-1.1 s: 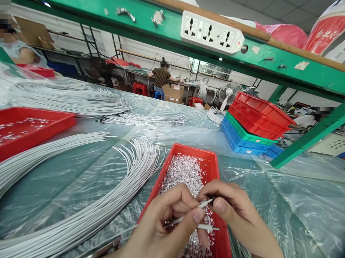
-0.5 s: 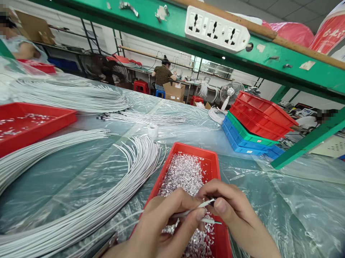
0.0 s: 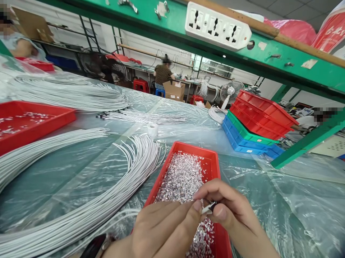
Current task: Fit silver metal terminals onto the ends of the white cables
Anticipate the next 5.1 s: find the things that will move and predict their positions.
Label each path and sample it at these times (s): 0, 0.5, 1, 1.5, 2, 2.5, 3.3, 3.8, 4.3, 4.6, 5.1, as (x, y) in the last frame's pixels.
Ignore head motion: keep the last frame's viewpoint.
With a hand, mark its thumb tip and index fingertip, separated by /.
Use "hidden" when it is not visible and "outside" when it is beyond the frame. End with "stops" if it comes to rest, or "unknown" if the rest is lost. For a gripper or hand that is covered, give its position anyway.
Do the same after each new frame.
white cable: (205, 209) (199, 199) (207, 206) (210, 212) (208, 205) (208, 201) (206, 198) (205, 198) (205, 200) (206, 203) (207, 209)
dark thread snips: (213, 206) (214, 182) (237, 199) (238, 198) (236, 196) (242, 201) (238, 194) (236, 193) (236, 197) (241, 197) (241, 199)
left hand: (195, 216)/(203, 212) (188, 203)/(194, 213) (195, 207)/(203, 216) (198, 212)/(205, 219) (205, 207)/(200, 229) (212, 201)/(201, 221) (212, 196)/(198, 213) (207, 195)/(197, 216) (208, 193)/(196, 217) (209, 198)/(198, 220) (209, 201)/(200, 224)
right hand: (209, 210)/(196, 201) (207, 184)/(196, 187) (206, 208)/(210, 208) (211, 220)/(220, 214) (207, 207)/(211, 210) (209, 201)/(211, 205) (211, 200)/(213, 203) (208, 200)/(213, 204) (208, 200)/(210, 199) (210, 202)/(211, 203) (208, 206)/(210, 206)

